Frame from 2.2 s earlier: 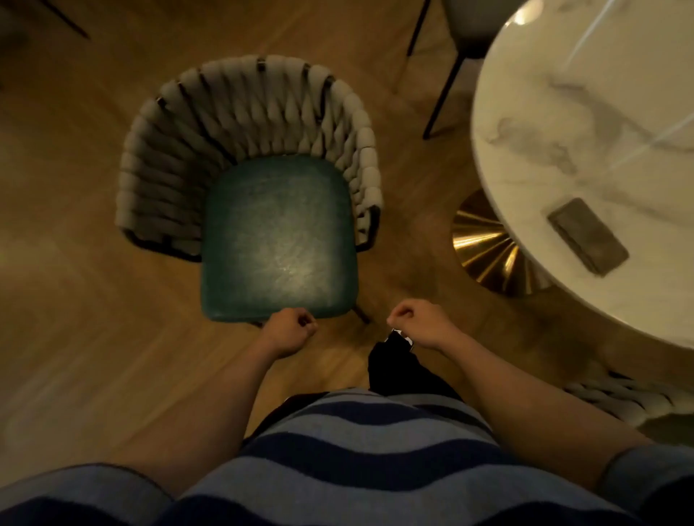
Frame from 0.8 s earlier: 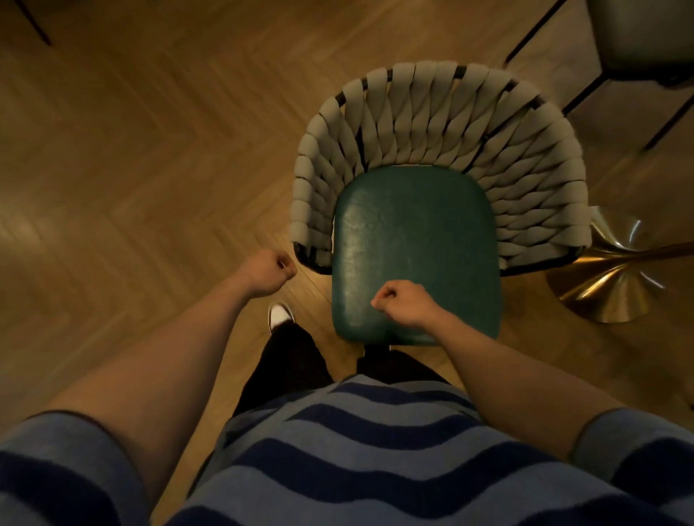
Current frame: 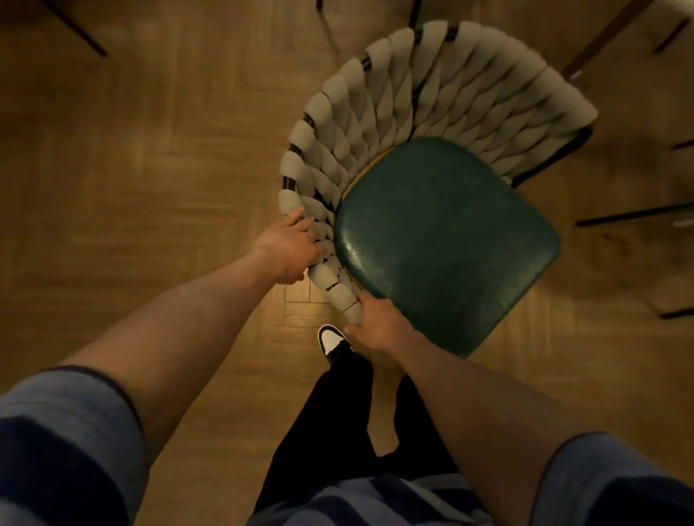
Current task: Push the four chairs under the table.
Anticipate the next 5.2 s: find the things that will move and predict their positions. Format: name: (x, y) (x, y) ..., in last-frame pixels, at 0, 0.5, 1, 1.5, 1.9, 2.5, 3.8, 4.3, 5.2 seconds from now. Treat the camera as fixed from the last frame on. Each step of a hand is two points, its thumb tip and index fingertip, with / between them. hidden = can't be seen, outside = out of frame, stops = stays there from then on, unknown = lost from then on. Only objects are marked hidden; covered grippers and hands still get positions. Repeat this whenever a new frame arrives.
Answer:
woven chair with green seat: (428, 217) (434, 236) (463, 251) (457, 256) (458, 260) (450, 270) (437, 255) (462, 199) (495, 175)
left hand: (305, 273)/(321, 246) (353, 341)/(350, 321) (429, 404)/(425, 376) (334, 257)/(366, 247) (357, 181)/(369, 193) (345, 309)/(348, 305) (367, 304)/(353, 286) (417, 203)/(406, 193) (472, 155)/(456, 153)
right hand: (343, 329)/(356, 300) (407, 377)/(403, 349) (501, 419)/(491, 394) (351, 351)/(374, 329) (345, 325)/(361, 303) (445, 422)/(439, 394) (475, 397)/(475, 400) (519, 298)/(519, 303) (574, 258)/(570, 263)

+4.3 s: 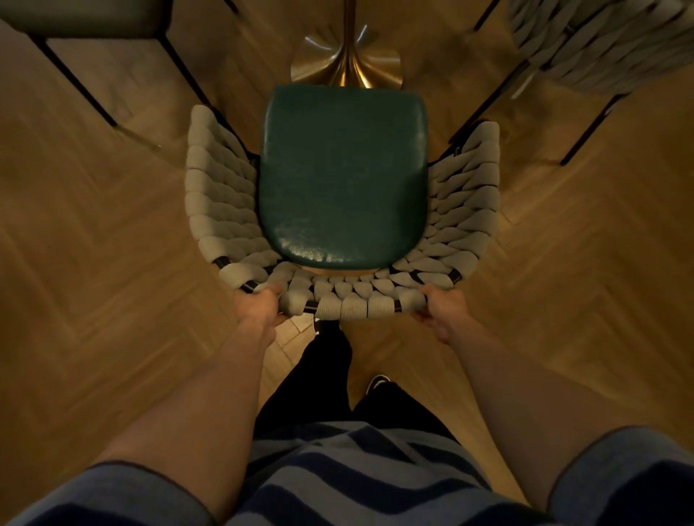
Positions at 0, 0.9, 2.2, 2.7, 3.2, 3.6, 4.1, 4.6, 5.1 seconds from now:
woven chair with green seat: (343, 206) (356, 160) (205, 37) stops
woven chair with olive-grey seat: (92, 16) (92, 16) (92, 16) (92, 16) (92, 16) (92, 16) (92, 16) outside outside
left hand: (282, 283)/(270, 278) (294, 215)/(284, 216) outside/(4, 254) outside outside outside outside outside outside
right hand: (419, 287)/(425, 288) (434, 227)/(435, 232) (91, 174)/(103, 180) (19, 67)/(32, 73) outside outside outside outside outside

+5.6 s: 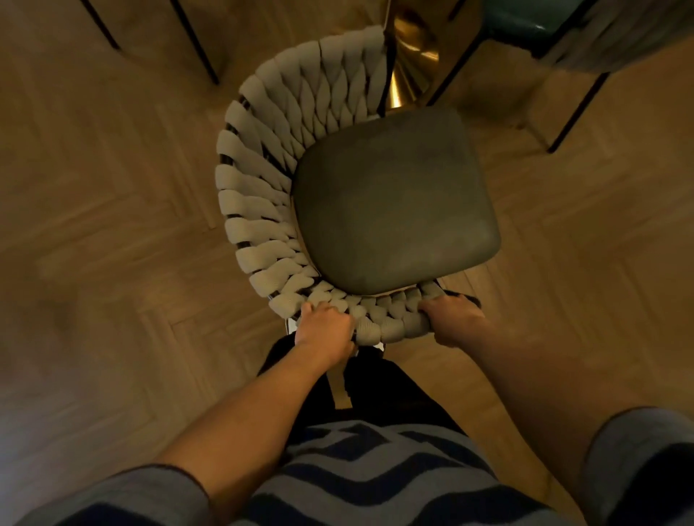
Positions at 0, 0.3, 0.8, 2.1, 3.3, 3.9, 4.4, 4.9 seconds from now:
woven chair with olive-grey seat: (367, 204) (367, 206) (375, 217) (354, 222) (348, 182) (349, 152) (368, 123) (368, 123)
left hand: (350, 341)/(344, 328) (292, 319)/(301, 286) (220, 194)/(250, 193) (268, 322)/(281, 298) (250, 224)/(237, 220) (256, 164)/(247, 165) (250, 175)/(235, 166) (223, 199)/(227, 205)
right hand: (439, 328)/(426, 316) (351, 346)/(358, 314) (275, 314)/(289, 290) (384, 348)/(378, 326) (385, 258)/(395, 256) (388, 197)/(393, 198) (398, 198)/(400, 207) (336, 213)/(335, 218)

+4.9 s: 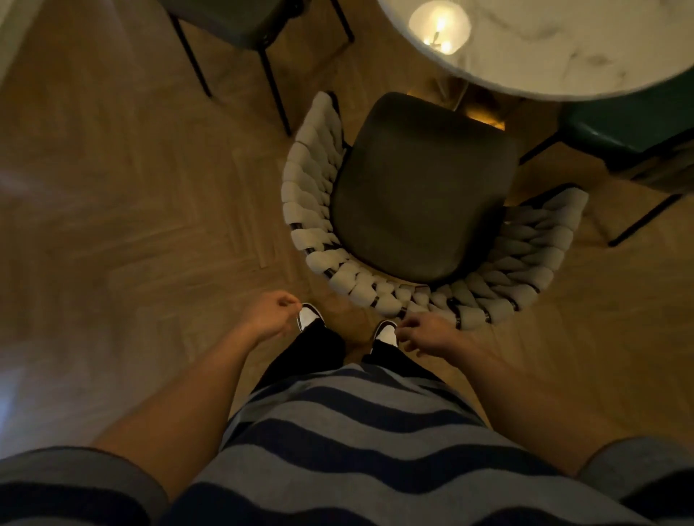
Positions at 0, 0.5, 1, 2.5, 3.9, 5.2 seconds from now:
woven chair with olive-grey seat: (233, 18) (233, 18) (233, 18) (233, 18) outside outside
left hand: (299, 304)/(301, 307) (191, 303)/(193, 307) (93, 259)/(101, 264) outside outside outside
right hand: (398, 330)/(396, 334) (274, 269)/(274, 272) (180, 210)/(184, 213) outside outside outside

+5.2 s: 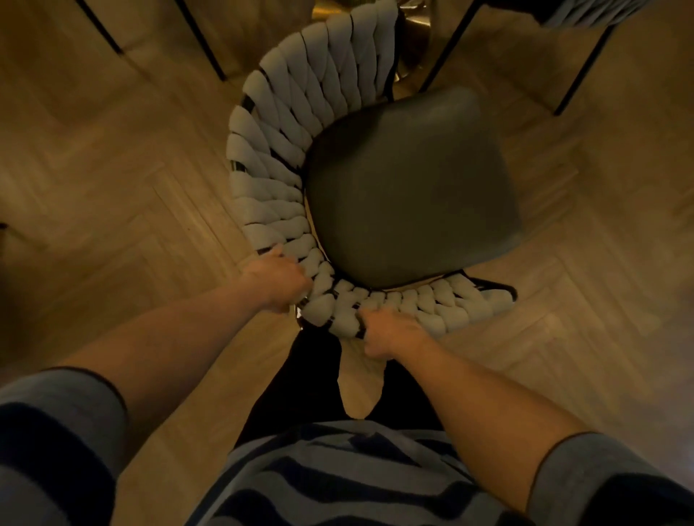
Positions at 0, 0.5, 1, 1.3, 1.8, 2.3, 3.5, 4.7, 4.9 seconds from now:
woven chair with olive-grey seat: (380, 195) (382, 200) (402, 223) (394, 224) (393, 220) (384, 234) (372, 228) (357, 121) (358, 120)
left hand: (291, 307)/(308, 289) (269, 255)/(278, 251) (334, 329)/(337, 318) (319, 329)/(326, 307) (258, 251)/(280, 243) (280, 321)/(290, 311) (296, 323)/(284, 321) (270, 147)/(262, 157) (268, 157)/(258, 163)
right hand: (365, 345)/(363, 318) (343, 340)/(341, 302) (434, 364)/(416, 331) (404, 371)/(403, 337) (352, 346)/(351, 316) (408, 363)/(388, 334) (443, 334)/(452, 339) (418, 174)/(422, 184) (423, 180)/(424, 192)

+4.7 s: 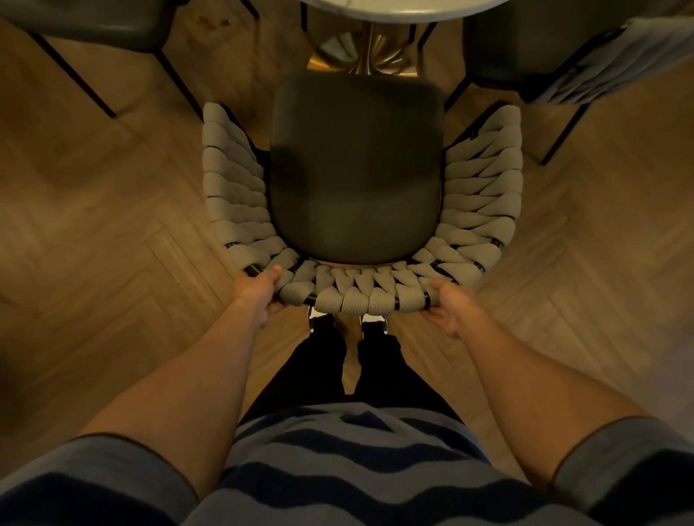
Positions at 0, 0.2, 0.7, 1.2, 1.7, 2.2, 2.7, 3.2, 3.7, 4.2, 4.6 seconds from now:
woven chair with olive-grey seat: (358, 198) (359, 198) (304, 104) stops
woven chair with olive-grey seat: (98, 22) (98, 22) (98, 22) (98, 22) (98, 22) (98, 22) (98, 22) (98, 22) (98, 22) outside outside
left hand: (283, 268)/(274, 271) (282, 278)/(270, 276) (278, 319)/(278, 322) (136, 373)/(142, 378) (4, 342)/(12, 349) outside outside outside outside outside outside
right hand: (426, 282)/(429, 287) (432, 292)/(433, 300) (355, 304)/(354, 311) (202, 308)/(210, 313) (86, 269)/(88, 272) (11, 146)/(12, 148) outside outside outside outside outside

